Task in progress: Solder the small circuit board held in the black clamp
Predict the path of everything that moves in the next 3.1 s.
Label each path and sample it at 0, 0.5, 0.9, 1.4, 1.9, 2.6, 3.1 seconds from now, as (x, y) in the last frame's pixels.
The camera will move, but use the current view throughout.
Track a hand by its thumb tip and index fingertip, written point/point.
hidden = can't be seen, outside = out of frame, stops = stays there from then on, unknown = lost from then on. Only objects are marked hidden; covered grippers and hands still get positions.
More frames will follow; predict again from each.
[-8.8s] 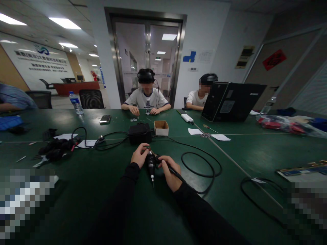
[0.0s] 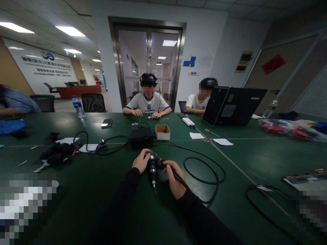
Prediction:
right hand: (167, 165)/(163, 165) (162, 168)/(158, 166) (161, 169)/(157, 166) (162, 168)/(158, 166) stops

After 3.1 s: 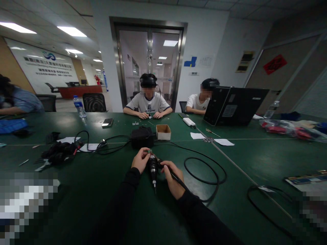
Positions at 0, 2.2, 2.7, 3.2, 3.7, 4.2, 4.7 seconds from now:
black clamp with small circuit board: (153, 168) hidden hidden (96, 206) (154, 173) stops
right hand: (164, 167)/(160, 165) (169, 163)/(165, 163) stops

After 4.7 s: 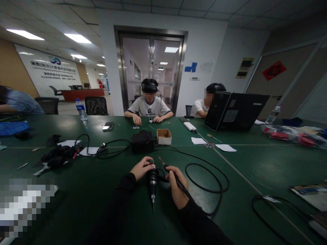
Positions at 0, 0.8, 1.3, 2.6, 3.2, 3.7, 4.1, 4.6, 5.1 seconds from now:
black clamp with small circuit board: (153, 180) (153, 172) stops
black corded soldering iron: (175, 176) (171, 178) (168, 177) (168, 177) (170, 176) (169, 177) (169, 177) (170, 177) (172, 176)
left hand: (154, 166)/(153, 161) (150, 158)/(151, 154) (150, 158)/(151, 155) (150, 158)/(151, 154) (149, 159)/(151, 154) (149, 158)/(150, 154) (149, 158)/(150, 154) stops
right hand: (170, 171)/(166, 170) (166, 172)/(161, 172) (163, 172)/(158, 171) (163, 172)/(158, 171) (164, 171)/(159, 169) (163, 172)/(159, 170) (164, 172)/(159, 171) (164, 171)/(160, 170) (167, 169)/(163, 169)

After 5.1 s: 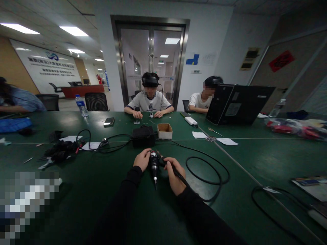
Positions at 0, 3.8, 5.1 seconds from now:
left hand: (149, 153)/(152, 150) (168, 176)/(169, 163) unknown

